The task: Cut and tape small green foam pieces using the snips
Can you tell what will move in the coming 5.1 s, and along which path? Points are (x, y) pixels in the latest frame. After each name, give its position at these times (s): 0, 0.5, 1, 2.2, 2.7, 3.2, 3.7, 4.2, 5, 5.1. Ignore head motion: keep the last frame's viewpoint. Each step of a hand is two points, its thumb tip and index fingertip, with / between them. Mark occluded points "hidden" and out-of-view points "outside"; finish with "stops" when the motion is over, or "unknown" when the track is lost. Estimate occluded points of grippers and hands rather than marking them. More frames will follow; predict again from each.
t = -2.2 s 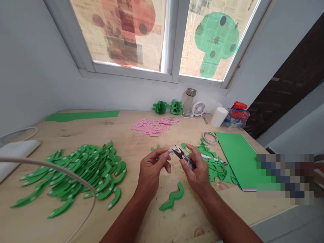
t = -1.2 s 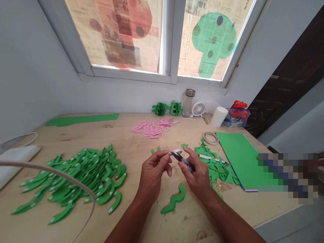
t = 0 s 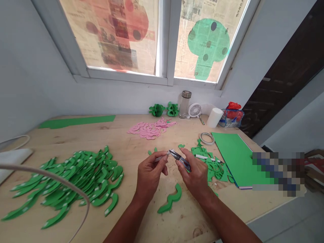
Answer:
blue-handled snips: (180, 159) (182, 157) (210, 139) (213, 141) (198, 146) (198, 147) (198, 146) (210, 141) (226, 140) (222, 141)
thin white tape roll: (160, 158) (160, 158) (167, 158) (187, 155) (181, 157) (178, 156) (181, 157) (182, 156) (194, 152) (195, 154)
left hand: (169, 158)/(169, 156) (170, 158)/(169, 158) (173, 160)/(175, 156) (197, 157)/(198, 150) (190, 158)/(191, 151) (184, 155)/(179, 142) (189, 158)/(184, 146) (194, 158)/(186, 147) (203, 159)/(207, 152) (201, 160)/(205, 154)
right hand: (179, 162)/(180, 150) (182, 160)/(184, 149) (210, 146)/(216, 136) (208, 143)/(213, 133) (195, 151)/(197, 137) (195, 151)/(198, 138) (195, 150)/(198, 138) (207, 143)/(208, 137) (221, 141)/(221, 135) (217, 141)/(218, 135)

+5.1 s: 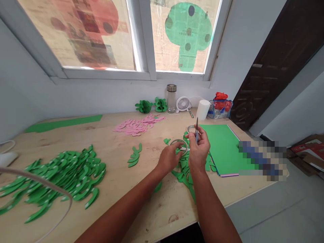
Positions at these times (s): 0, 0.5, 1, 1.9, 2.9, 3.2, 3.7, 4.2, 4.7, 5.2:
blue-handled snips: (197, 132) (161, 150) (153, 155) (156, 151) (152, 154) (152, 154) (151, 155) (151, 155) (158, 148) (158, 149)
wavy green foam piece: (158, 187) (158, 187) (159, 184) (144, 175) (148, 170) (151, 168) (148, 165) (148, 162) (151, 153) (152, 149)
left hand: (181, 152)/(185, 146) (142, 176)/(145, 174) (146, 189)/(149, 190) (130, 173)/(136, 174) (135, 176)/(143, 167) (137, 172)/(144, 170) (133, 171)/(141, 169) (136, 166)/(143, 165) (140, 162)/(141, 155) (148, 153)/(146, 153)
right hand: (191, 133)/(195, 126) (156, 153)/(156, 147) (153, 160)/(150, 152) (153, 156)/(153, 151) (147, 159)/(149, 154) (146, 159)/(147, 154) (145, 162)/(146, 155) (146, 162)/(147, 155) (151, 156)/(154, 148) (150, 155)/(154, 146)

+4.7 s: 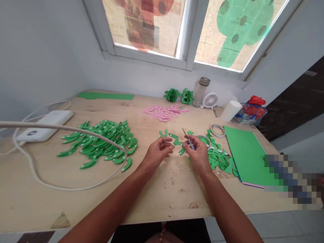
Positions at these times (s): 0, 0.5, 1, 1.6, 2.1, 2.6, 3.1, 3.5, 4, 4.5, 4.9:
left hand: (175, 147)/(173, 141) (183, 141)/(178, 140) (182, 139)/(179, 135) (181, 138)/(180, 138) (182, 138)/(181, 143) (183, 141)/(184, 143) (181, 144)/(186, 141) (183, 145)/(186, 143) (184, 144)/(184, 146) (184, 145)/(183, 147) (181, 145)/(183, 145)
right hand: (183, 144)/(184, 137) (183, 143)/(185, 136) (182, 144)/(185, 137) (183, 143)/(185, 136) (188, 139)/(186, 138) (186, 140)/(184, 142) (186, 140)/(185, 144) (185, 141)/(184, 145) (186, 141)/(184, 145) (186, 142)/(185, 146) (186, 142)/(185, 148)

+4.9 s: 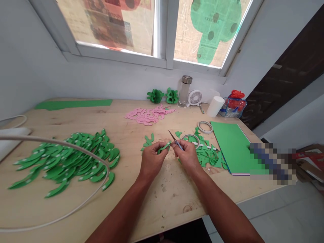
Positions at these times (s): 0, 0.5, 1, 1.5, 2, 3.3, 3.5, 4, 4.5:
blue-handled snips: (177, 141) (178, 140) (179, 140) (179, 138) (182, 138) (179, 138) (176, 141) (171, 144) (168, 147)
wavy green foam piece: (165, 147) (165, 147) (169, 149) (169, 149) (170, 148) (161, 138) (158, 137) (148, 132) (146, 130)
left hand: (168, 149)/(171, 148) (169, 145)/(169, 149) (173, 147)/(173, 145) (173, 150)/(175, 147) (172, 149)/(171, 153) (166, 143)/(163, 146) (163, 142)/(160, 143) (156, 139)/(152, 139) (156, 139)/(150, 137)
right hand: (173, 144)/(173, 150) (173, 142)/(171, 144) (173, 143)/(174, 146) (174, 142)/(175, 145) (175, 141)/(177, 143) (173, 142)/(172, 142) (172, 145)/(172, 143) (169, 148)/(171, 144) (167, 151)/(169, 147)

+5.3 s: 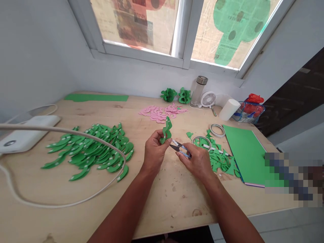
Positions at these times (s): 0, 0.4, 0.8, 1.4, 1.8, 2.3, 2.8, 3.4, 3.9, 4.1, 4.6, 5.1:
blue-handled snips: (181, 149) (181, 148) (181, 149) (181, 149) (182, 149) (182, 149) (183, 148) (182, 150) (182, 149) (188, 143) (190, 143) (191, 142)
wavy green foam piece: (166, 130) (165, 130) (166, 130) (169, 133) (168, 133) (168, 133) (169, 134) (171, 136) (168, 136) (168, 134) (176, 136) (175, 137)
left hand: (174, 140)/(169, 135) (173, 139)/(169, 137) (175, 139)/(169, 138) (175, 140)/(171, 139) (173, 139)/(169, 138) (175, 140)/(170, 139) (176, 140)/(171, 140) (177, 142)/(170, 143) (174, 141)/(169, 140) (175, 142)/(168, 140) (183, 147)/(175, 144) (183, 146)/(175, 144)
right hand: (179, 153)/(181, 149) (179, 152)/(182, 150) (179, 153)/(182, 150) (179, 152)/(182, 150) (179, 152)/(182, 151) (180, 153)/(182, 151) (180, 152)/(184, 157) (179, 154)/(183, 159) (180, 153)/(184, 159) (184, 148)/(186, 151) (185, 147)/(185, 148) (185, 145)/(185, 147)

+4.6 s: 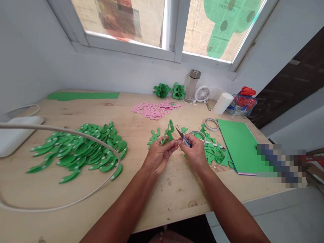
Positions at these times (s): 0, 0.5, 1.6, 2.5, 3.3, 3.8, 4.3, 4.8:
blue-handled snips: (183, 138) (184, 136) (188, 137) (189, 136) (192, 135) (191, 134) (189, 134) (186, 135)
wavy green foam piece: (169, 132) (168, 132) (175, 138) (179, 141) (175, 137) (171, 131) stops
left hand: (176, 142)/(169, 140) (176, 141)/(169, 140) (182, 145)/(179, 142) (184, 145)/(183, 147) (182, 145)/(179, 149) (172, 140)/(173, 142) (173, 140)/(173, 140) (176, 140)/(175, 141)
right hand: (178, 142)/(178, 143) (178, 140)/(179, 142) (181, 139)/(181, 137) (183, 137)/(184, 140) (185, 137)/(185, 137) unknown

